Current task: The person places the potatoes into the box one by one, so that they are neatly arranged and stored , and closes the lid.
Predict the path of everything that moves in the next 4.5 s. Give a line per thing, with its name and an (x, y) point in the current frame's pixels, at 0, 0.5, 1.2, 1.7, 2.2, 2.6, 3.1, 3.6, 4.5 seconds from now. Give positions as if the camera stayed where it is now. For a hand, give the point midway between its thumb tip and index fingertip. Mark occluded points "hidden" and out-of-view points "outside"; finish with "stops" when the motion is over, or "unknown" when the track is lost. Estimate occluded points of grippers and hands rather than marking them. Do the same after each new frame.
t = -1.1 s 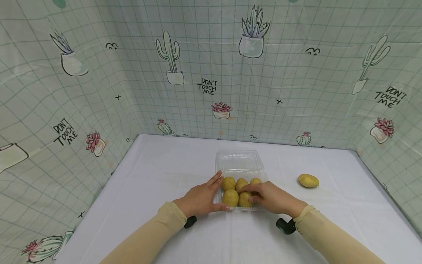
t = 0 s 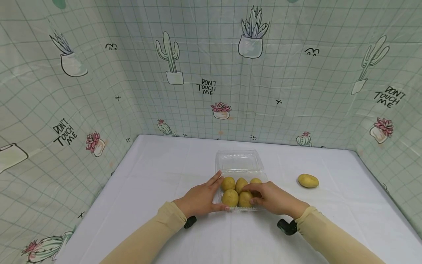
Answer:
right hand: (247, 195) (249, 193) (254, 190) (269, 184) (288, 188) (304, 187) (317, 183) (319, 182) (310, 179)

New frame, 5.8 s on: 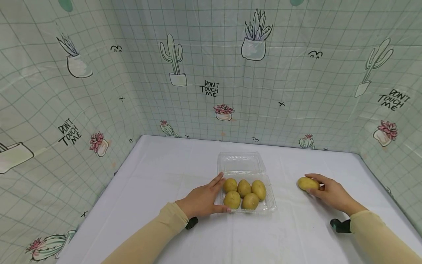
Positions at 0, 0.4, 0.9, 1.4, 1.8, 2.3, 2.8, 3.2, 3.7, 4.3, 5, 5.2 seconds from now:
oblong yellow potato: (308, 184) (307, 184) (304, 185) (299, 183) (294, 182) (284, 182) (276, 188) (273, 193) (270, 196) (267, 199) stops
right hand: (305, 182) (303, 181) (301, 182) (296, 180) (291, 179) (282, 180) (274, 186) (271, 190) (268, 194) (265, 197) stops

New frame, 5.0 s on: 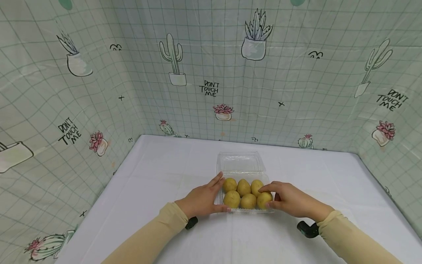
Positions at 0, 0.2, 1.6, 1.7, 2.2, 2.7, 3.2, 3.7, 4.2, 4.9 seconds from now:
left hand: (229, 192) (229, 192) (229, 192) (229, 192) (229, 192) (229, 191) (229, 186) (229, 180) (229, 176) (228, 170)
right hand: (263, 197) (263, 196) (263, 197) (263, 196) (264, 195) (266, 190) (267, 179) (264, 175) (262, 174) (263, 171)

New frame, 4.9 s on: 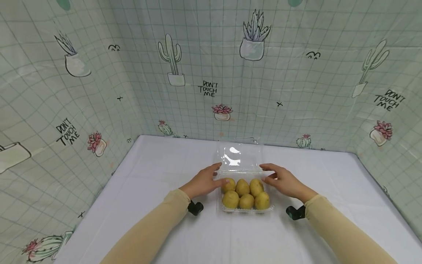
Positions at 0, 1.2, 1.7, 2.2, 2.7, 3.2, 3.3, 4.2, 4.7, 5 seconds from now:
clear plastic box with hinged lid: (243, 180) (246, 182) (247, 186) (247, 188) (246, 190) stops
left hand: (227, 170) (227, 169) (227, 175) (225, 182) (224, 186) (222, 187) (223, 186) (224, 187) (224, 191) (224, 192)
right hand: (262, 171) (268, 171) (272, 176) (277, 183) (280, 187) (279, 187) (278, 187) (275, 192) (273, 194) (271, 193)

